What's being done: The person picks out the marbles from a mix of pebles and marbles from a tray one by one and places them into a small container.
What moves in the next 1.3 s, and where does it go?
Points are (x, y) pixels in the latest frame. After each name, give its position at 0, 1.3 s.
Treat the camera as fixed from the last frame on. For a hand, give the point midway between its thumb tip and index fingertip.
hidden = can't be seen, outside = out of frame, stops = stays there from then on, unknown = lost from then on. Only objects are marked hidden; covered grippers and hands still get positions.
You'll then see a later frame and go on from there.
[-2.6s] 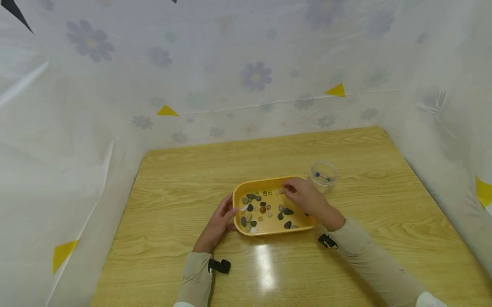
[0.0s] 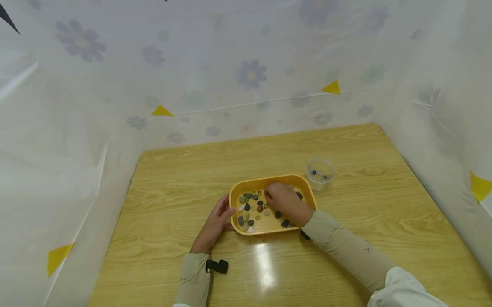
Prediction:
right hand: (269, 198) (303, 168)

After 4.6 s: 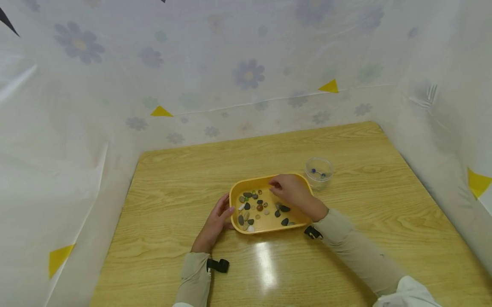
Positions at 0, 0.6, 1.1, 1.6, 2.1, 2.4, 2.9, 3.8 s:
right hand: (272, 187) (262, 194) (261, 196) (261, 196) (261, 197) (261, 198) (263, 196) (299, 173)

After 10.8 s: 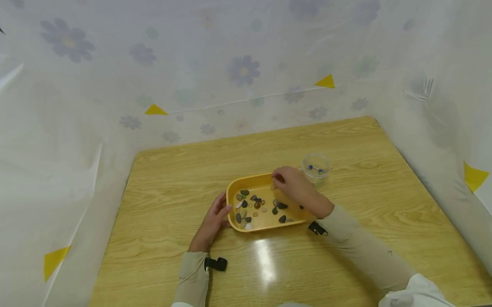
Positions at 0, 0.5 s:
right hand: (274, 180) (311, 169)

